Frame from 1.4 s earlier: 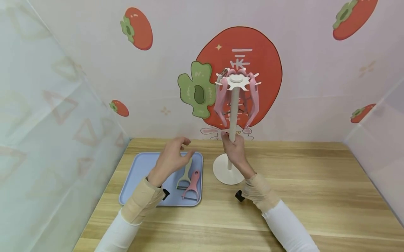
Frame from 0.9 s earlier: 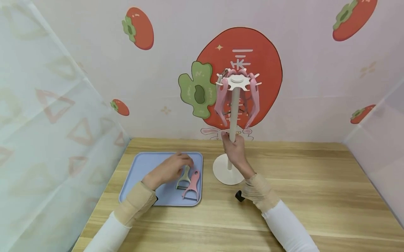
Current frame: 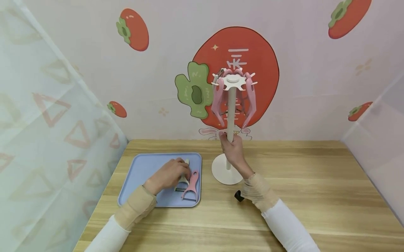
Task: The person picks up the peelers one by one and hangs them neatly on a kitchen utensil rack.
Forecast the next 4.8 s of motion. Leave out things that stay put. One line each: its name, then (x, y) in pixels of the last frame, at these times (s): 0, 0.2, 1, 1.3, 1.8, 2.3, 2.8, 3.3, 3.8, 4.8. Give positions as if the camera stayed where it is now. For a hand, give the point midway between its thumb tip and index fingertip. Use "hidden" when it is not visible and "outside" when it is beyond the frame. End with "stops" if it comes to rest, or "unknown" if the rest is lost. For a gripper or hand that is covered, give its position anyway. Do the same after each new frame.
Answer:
pale green peeler: (183, 178) (182, 178) (176, 177) (178, 177) (181, 173) (191, 161) (198, 152) (204, 147) (213, 128) (217, 103)
left hand: (180, 179) (179, 179) (174, 178) (174, 178) (178, 176) (187, 166) (194, 158) (201, 155) (210, 137) (214, 111)

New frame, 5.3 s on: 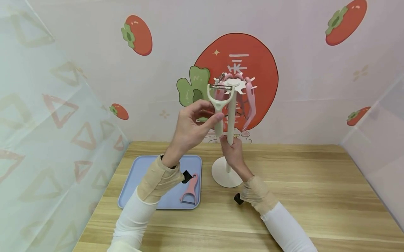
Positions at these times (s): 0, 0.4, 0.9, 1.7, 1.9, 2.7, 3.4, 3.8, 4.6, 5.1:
pink peeler: (191, 189) (191, 189) (191, 189) (191, 189) (191, 189) (191, 189) (192, 188) (191, 188) (195, 170) (198, 157)
left hand: (217, 114) (218, 115) (214, 116) (206, 124) (202, 127) (196, 162) (187, 188) (188, 188) (192, 174) (197, 162)

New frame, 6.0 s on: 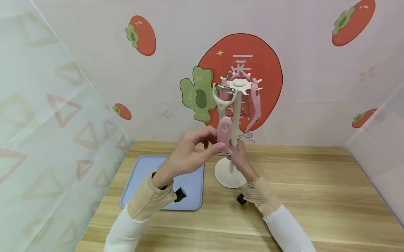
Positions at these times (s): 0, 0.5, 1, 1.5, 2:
pink peeler: (223, 136) (236, 118) (239, 111) stops
left hand: (223, 146) (234, 127) (236, 119) stops

